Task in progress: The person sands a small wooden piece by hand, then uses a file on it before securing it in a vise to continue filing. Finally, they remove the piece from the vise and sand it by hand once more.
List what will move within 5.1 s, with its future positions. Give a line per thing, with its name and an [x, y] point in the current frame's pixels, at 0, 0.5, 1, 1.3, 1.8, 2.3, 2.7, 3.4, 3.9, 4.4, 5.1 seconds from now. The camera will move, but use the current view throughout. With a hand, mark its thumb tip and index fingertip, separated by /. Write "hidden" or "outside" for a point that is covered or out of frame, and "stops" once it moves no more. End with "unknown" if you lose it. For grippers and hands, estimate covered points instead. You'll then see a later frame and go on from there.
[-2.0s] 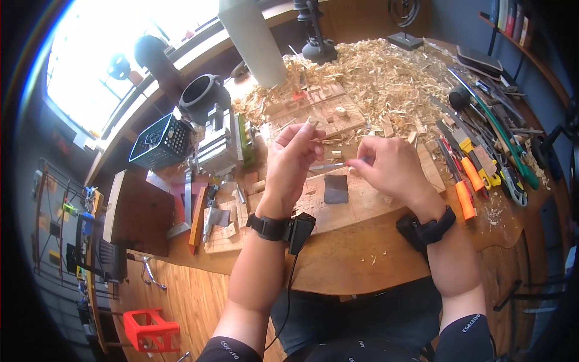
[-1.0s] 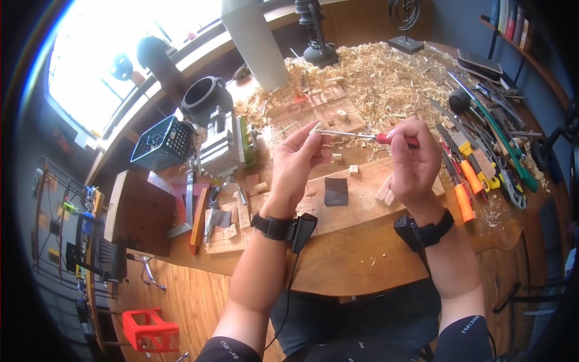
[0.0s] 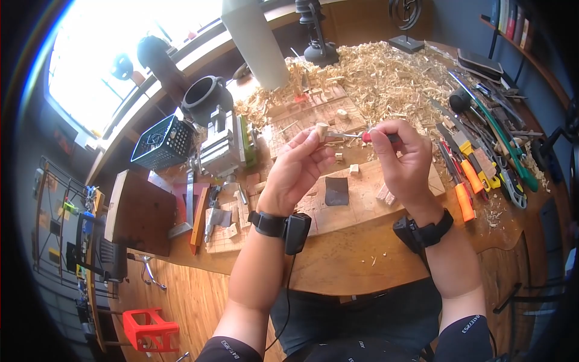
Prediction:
small wooden piece: [321, 130] [315, 127] [314, 128] [316, 129] [311, 128] [310, 129] [309, 129] [312, 128] [314, 129] [316, 129] [318, 133]
red-handled needle file: [353, 136] [333, 143] [335, 141] [336, 143] [339, 142] [335, 145] [340, 142] [334, 146] [333, 147] [337, 144] [338, 143]
left hand: [309, 134]/[320, 127] [300, 129]/[312, 129] [300, 130]/[310, 131] [301, 130]/[310, 132] [298, 130]/[307, 132] [300, 130]/[308, 131] [294, 129]/[303, 130] [301, 129]/[310, 131] [302, 129]/[311, 133] [302, 130]/[311, 134] [309, 133]/[316, 136]
right hand: [370, 133]/[373, 135] [350, 156]/[340, 141] [356, 156]/[346, 148] [357, 157]/[347, 150] [359, 155]/[350, 149] [356, 157]/[349, 152] [360, 153]/[353, 149] [355, 158]/[347, 154] [349, 160]/[345, 157] [355, 156]/[347, 150] [355, 155]/[349, 149]

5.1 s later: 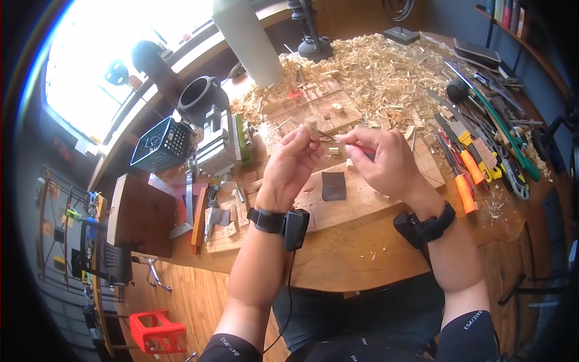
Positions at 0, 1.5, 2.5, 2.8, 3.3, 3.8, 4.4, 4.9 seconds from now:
small wooden piece: [311, 128] [312, 127] [308, 124] [304, 124] [312, 128] [289, 117] [297, 120] [313, 127]
left hand: [303, 129]/[310, 131] [297, 127]/[306, 129] [295, 127]/[303, 127] [295, 127]/[304, 127] [308, 130]/[316, 132] [280, 122]/[290, 124] [285, 123]/[296, 123] [299, 125]/[310, 127]

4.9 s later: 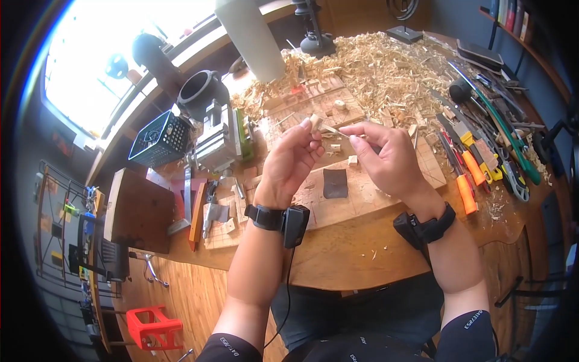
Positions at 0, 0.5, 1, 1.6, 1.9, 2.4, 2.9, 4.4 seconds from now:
small wooden piece: [316, 123] [315, 129] [316, 128] [314, 126] [310, 127] [316, 130] [310, 128] [301, 124]
left hand: [302, 120]/[313, 123] [301, 125]/[317, 116] [296, 126]/[316, 114] [297, 122]/[312, 115] [297, 121]/[306, 113] [300, 120]/[306, 112] [296, 120]/[299, 110] [287, 116]/[295, 110]
right hand: [354, 141]/[345, 134] [347, 151]/[337, 142] [350, 139]/[334, 134] [352, 137]/[343, 139] [356, 133]/[348, 137] [349, 138]/[345, 139] [348, 141]/[344, 146] [351, 138]/[348, 144]

